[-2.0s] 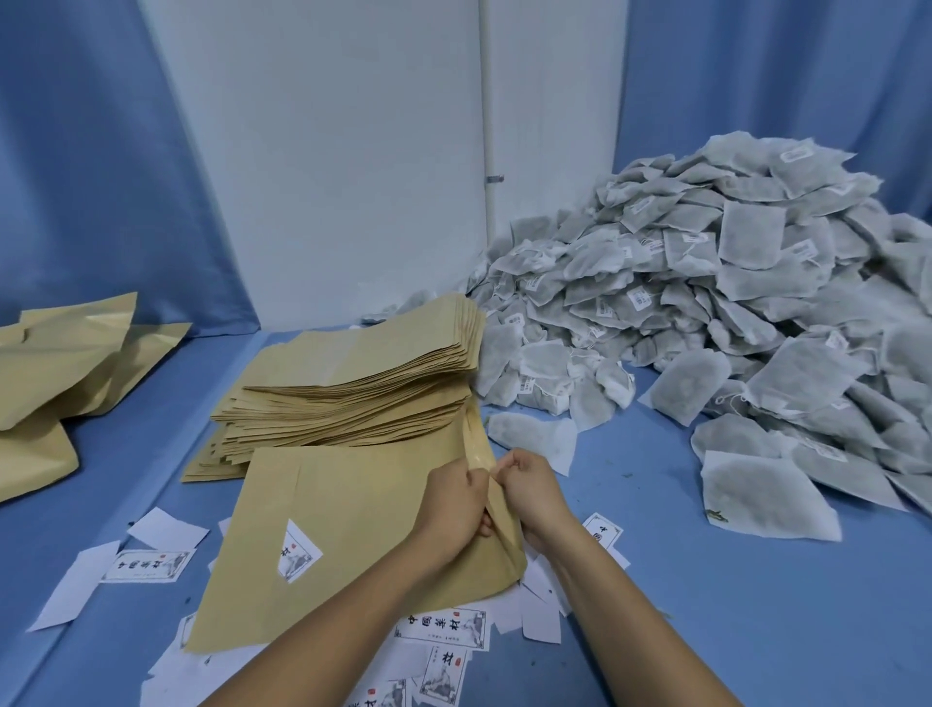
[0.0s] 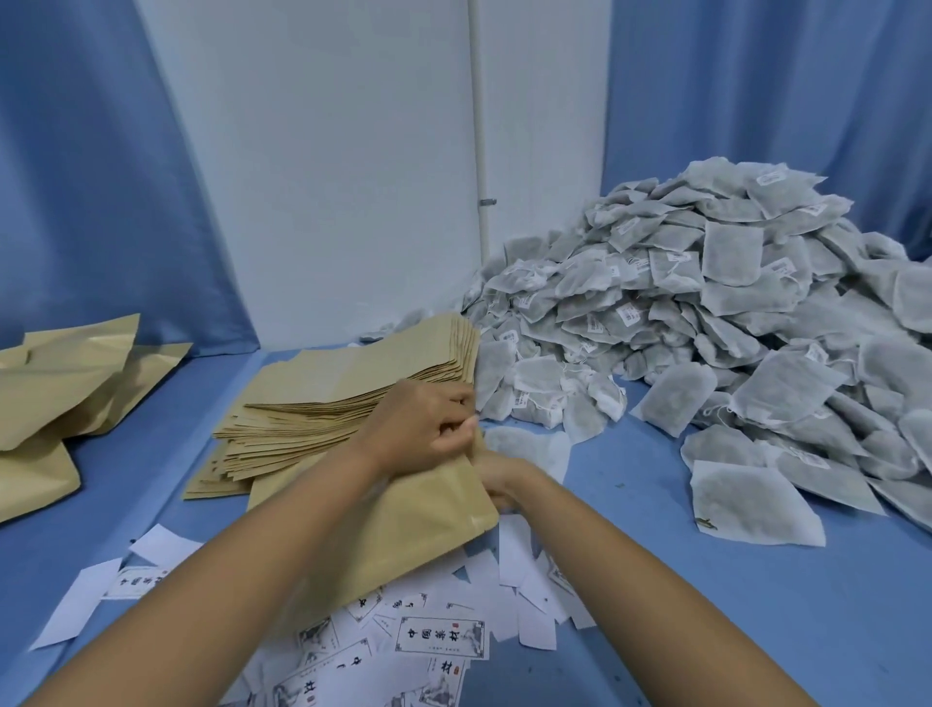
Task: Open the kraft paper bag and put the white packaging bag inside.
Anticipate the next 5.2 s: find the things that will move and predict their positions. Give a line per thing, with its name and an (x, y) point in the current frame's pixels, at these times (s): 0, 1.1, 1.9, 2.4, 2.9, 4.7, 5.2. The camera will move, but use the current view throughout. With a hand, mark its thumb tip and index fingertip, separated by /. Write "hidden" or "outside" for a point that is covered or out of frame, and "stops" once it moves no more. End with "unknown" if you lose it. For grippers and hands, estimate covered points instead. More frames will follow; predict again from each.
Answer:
kraft paper bag with window: (376, 528) (419, 516) (415, 518) (411, 511) (402, 502) (419, 517) (367, 500)
white sachet: (530, 449) (512, 398) hidden hidden hidden hidden hidden
left hand: (473, 413)/(452, 432) (523, 414)/(492, 437) (508, 402)/(482, 424) (512, 414)/(486, 434) (490, 395)/(464, 418) (524, 424)/(494, 445) (462, 393)/(436, 418)
right hand: (423, 466)/(405, 461) (513, 412)/(516, 399) (481, 452)/(476, 458) unknown

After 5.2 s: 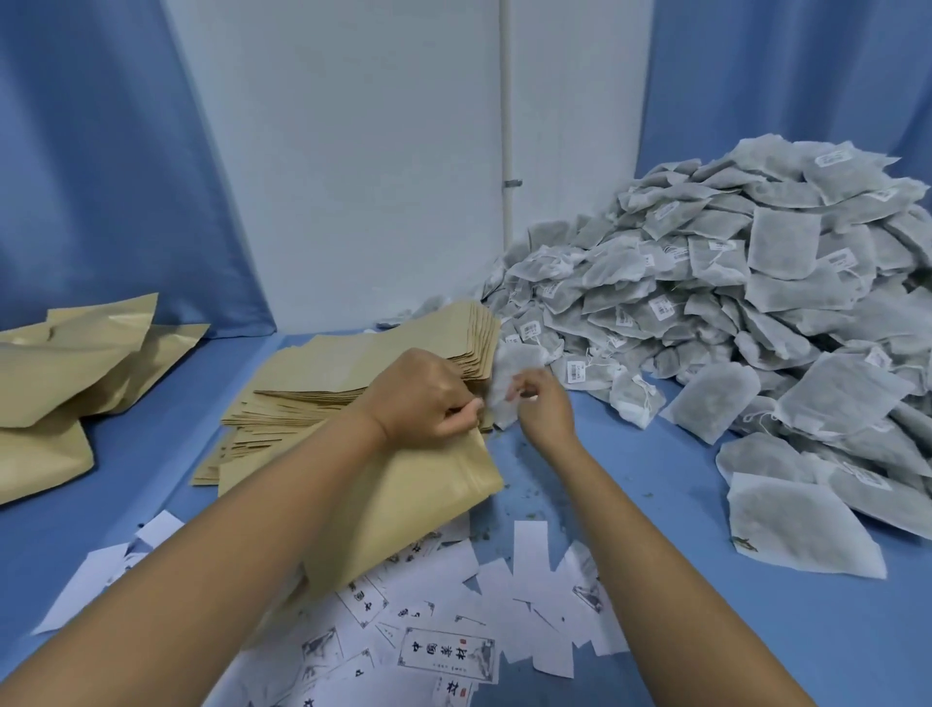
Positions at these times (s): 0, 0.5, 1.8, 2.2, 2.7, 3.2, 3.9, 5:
kraft paper bag with window: (371, 503) (363, 494) (239, 392) (349, 392) (332, 404) (328, 410) stops
left hand: (478, 391)/(449, 416) (480, 404)/(448, 425) (424, 371)/(427, 367) (385, 453)/(401, 445) (378, 491)/(375, 458) (379, 485)/(381, 455) (381, 489)/(385, 459) (396, 479)/(394, 464)
right hand: (528, 406)/(505, 399) (533, 392)/(539, 383) (424, 351)/(405, 345) (461, 402)/(455, 399) (476, 430)/(477, 439) (463, 434)/(482, 459) (445, 435)/(460, 462) (409, 466)/(414, 476)

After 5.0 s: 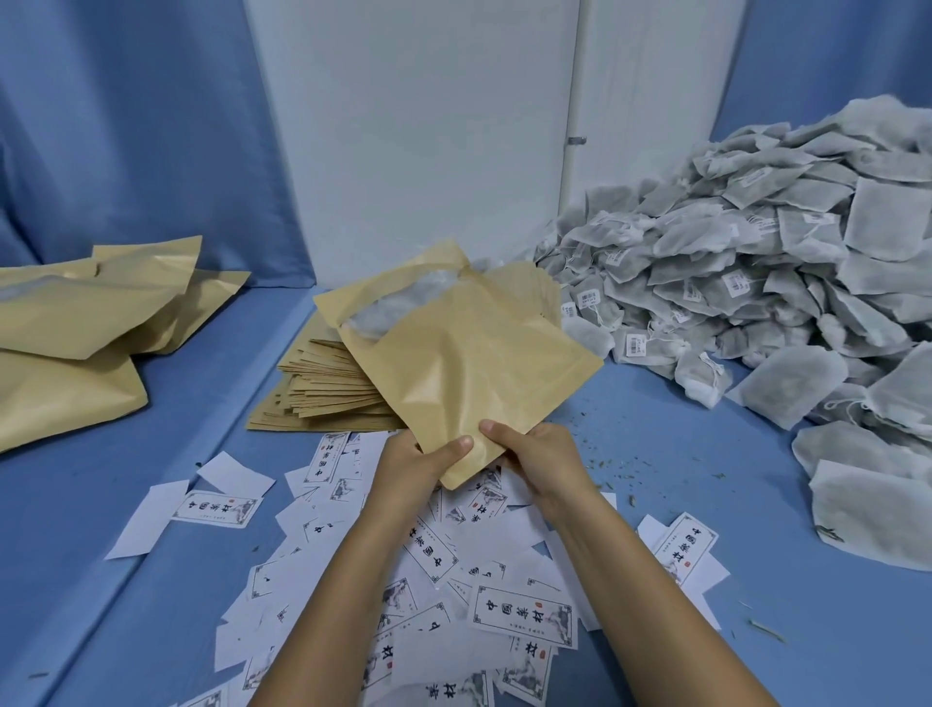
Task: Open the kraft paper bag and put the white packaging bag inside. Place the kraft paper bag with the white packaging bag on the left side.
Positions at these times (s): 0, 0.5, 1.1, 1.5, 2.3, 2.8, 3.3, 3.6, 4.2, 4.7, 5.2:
kraft paper bag with window: (454, 360) (459, 359) (456, 353) (486, 349) (472, 342) (341, 325) (203, 317) stops
left hand: (467, 438)/(463, 423) (467, 442)/(464, 447) (445, 441)/(452, 468) (446, 441)/(451, 462) (434, 441)/(427, 415) (261, 420)/(263, 397) outside (219, 338)/(248, 345) (676, 324)/(692, 343) (749, 318)/(749, 275) (723, 299)/(734, 268)
right hand: (481, 427)/(486, 437) (475, 438)/(483, 447) (463, 450)/(464, 456) (503, 414)/(510, 407) (564, 397)/(562, 396) (428, 364)/(425, 343) (128, 328)/(154, 319) (201, 378)/(169, 364) (663, 349)/(645, 318) (854, 352)/outside (792, 326)/(803, 326)

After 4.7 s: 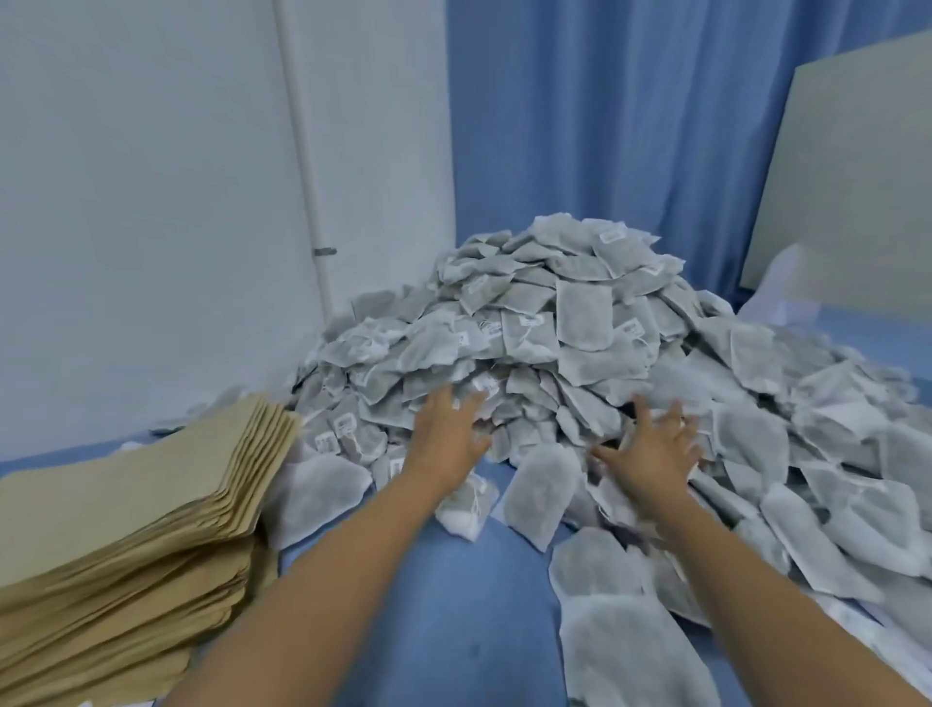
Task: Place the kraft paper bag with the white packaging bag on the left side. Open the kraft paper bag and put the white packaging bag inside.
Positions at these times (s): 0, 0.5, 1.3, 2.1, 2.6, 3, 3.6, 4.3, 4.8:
kraft paper bag with window: (124, 488) (124, 488) (124, 488) (67, 513) (33, 676) outside outside outside outside
left hand: (487, 432)/(480, 385) (484, 399)/(489, 365) (444, 523)/(439, 460) (149, 560)/(168, 504) outside outside outside outside outside
right hand: (585, 444)/(640, 396) (543, 418)/(553, 415) (515, 509)/(573, 468) (286, 603)/(301, 620) (170, 611)/(153, 616) outside outside outside outside

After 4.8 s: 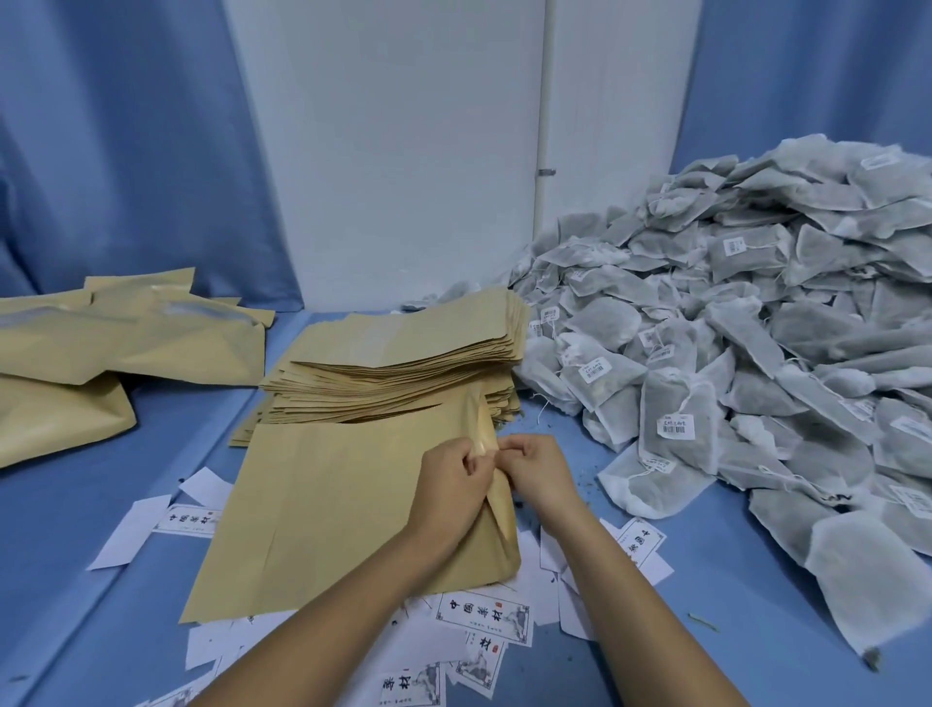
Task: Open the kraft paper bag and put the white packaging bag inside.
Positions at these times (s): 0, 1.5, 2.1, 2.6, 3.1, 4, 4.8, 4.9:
kraft paper bag with window: (349, 507) (345, 497) (399, 491) (430, 480) (444, 480) (404, 491) (384, 487) (412, 483)
white sachet with barcode tag: (679, 418) (679, 418) (679, 418) (689, 420) (664, 380) (552, 408) hidden hidden
left hand: (481, 457)/(466, 473) (455, 412)/(465, 439) (532, 428)/(516, 444) (548, 384)/(514, 401) (562, 394)/(524, 410) (518, 374)/(493, 400) (490, 373)/(470, 404) (521, 371)/(498, 402)
right hand: (493, 458)/(483, 466) (474, 449)/(468, 459) unknown

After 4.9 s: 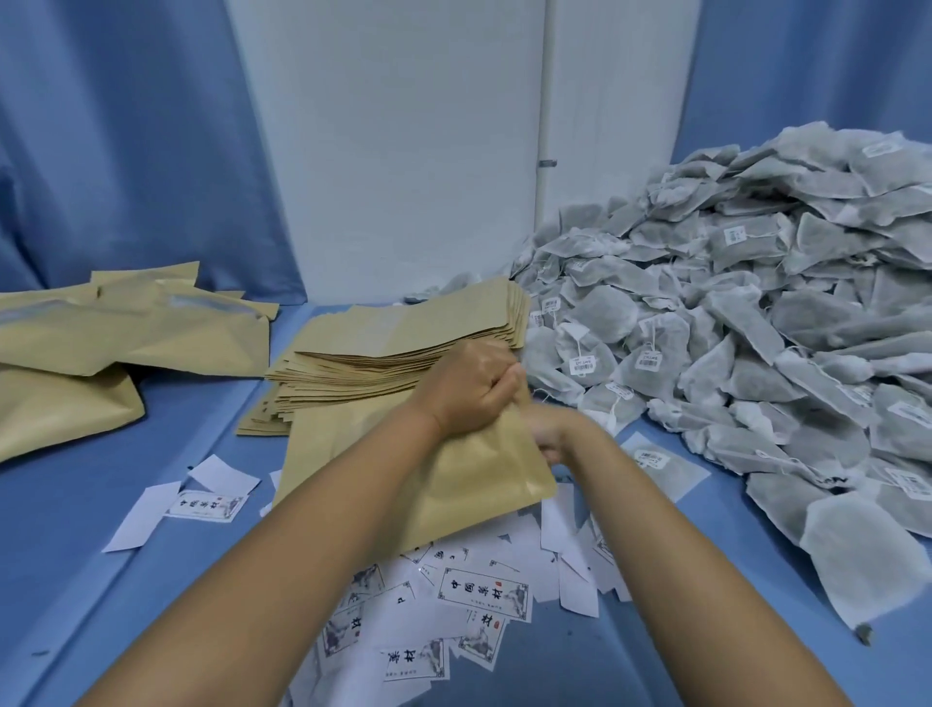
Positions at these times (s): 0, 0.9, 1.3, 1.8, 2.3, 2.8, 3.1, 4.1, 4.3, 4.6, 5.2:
kraft paper bag with window: (415, 466) (397, 464) (400, 464) (395, 468) (357, 449) (363, 457) (374, 463) (343, 439) (353, 339) (445, 341) (421, 351)
white sachet: (612, 405) (616, 393) (533, 405) hidden hidden hidden hidden hidden hidden hidden hidden
white printed label card: hidden hidden hidden hidden hidden (494, 432) (492, 372) hidden hidden hidden hidden
left hand: (521, 357)/(499, 388) (499, 368)/(469, 396) (496, 355)/(475, 385) (493, 370)/(467, 398) (434, 330)/(404, 362) (436, 337)/(405, 366) (454, 351)/(427, 380) (466, 363)/(437, 384) (456, 350)/(465, 314) (411, 381)/(421, 385) (406, 418)/(400, 403)
right hand: (477, 378)/(468, 385) (598, 420)/(608, 382) (546, 394)/(543, 386) (486, 372)/(478, 362) (456, 477)/(456, 469) (473, 463)/(480, 466) (475, 392)/(477, 400) (421, 326)/(413, 340) (454, 304)/(437, 295) (497, 353)/(489, 342) (486, 389)/(488, 387)

